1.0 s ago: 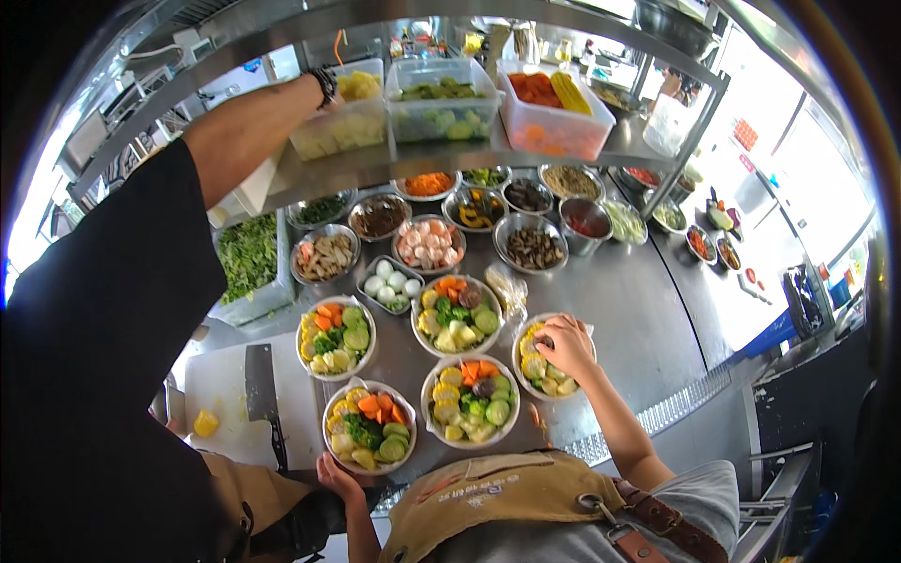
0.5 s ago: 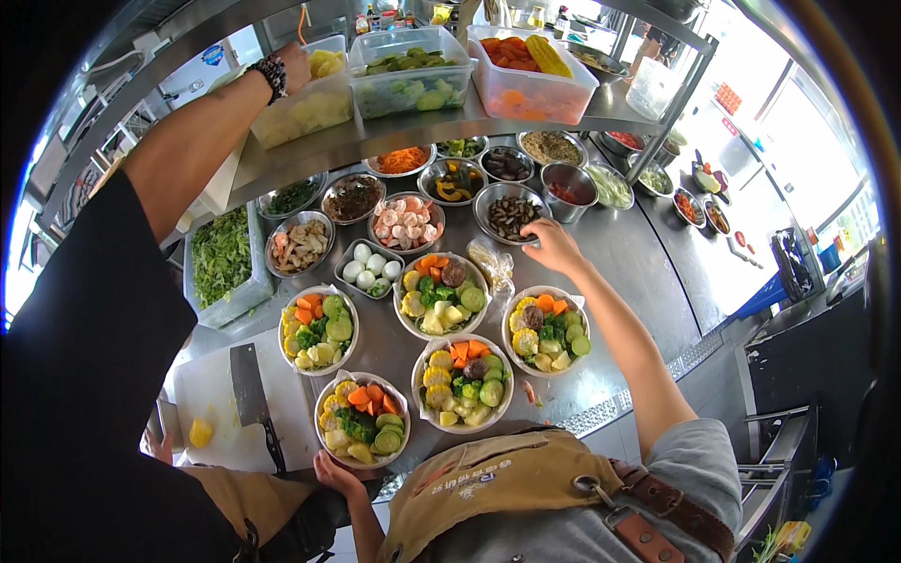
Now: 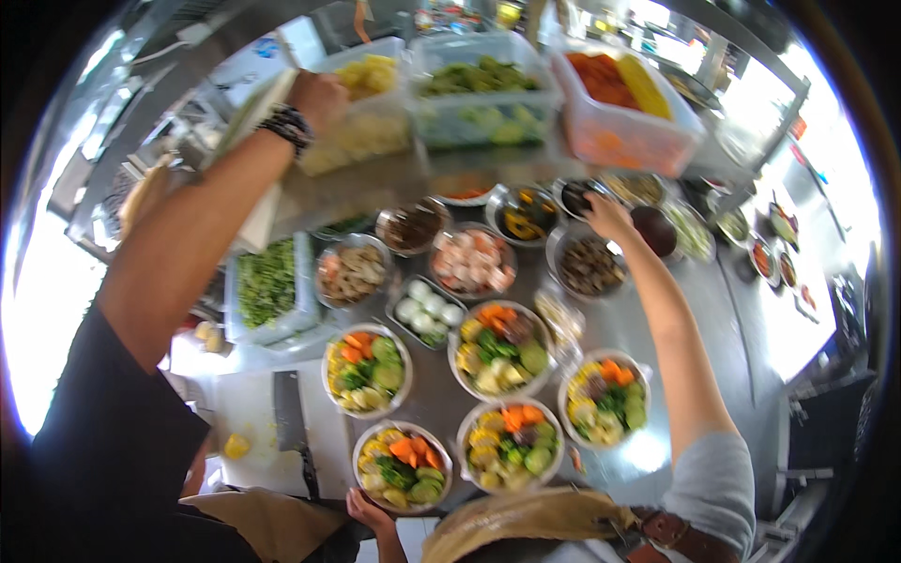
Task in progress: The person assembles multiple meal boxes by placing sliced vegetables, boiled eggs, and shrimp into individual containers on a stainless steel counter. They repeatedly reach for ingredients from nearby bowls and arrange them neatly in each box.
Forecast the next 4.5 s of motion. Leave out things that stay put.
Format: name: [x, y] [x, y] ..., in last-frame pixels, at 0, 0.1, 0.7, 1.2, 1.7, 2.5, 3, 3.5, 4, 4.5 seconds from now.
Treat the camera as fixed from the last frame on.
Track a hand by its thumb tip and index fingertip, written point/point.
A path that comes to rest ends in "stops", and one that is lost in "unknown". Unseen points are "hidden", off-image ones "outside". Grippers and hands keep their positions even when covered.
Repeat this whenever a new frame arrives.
brown mushroom cap: hidden hidden hidden hidden [585, 412] [552, 439] [446, 460] [397, 449] stops
left hand: [351, 490]/[363, 492] [350, 491]/[364, 494] [355, 493]/[370, 497] [358, 485]/[372, 490] [359, 477]/[371, 485] [358, 474]/[370, 475] [363, 477]/[373, 476] stops
right hand: [588, 213]/[588, 197] [580, 205]/[579, 190] [579, 202]/[579, 190] [582, 188]/[580, 183] [590, 406]/[590, 385] [560, 439]/[558, 417] [451, 457]/[446, 445] [403, 441]/[400, 435] [423, 429]/[411, 422] [588, 240]/[587, 232]

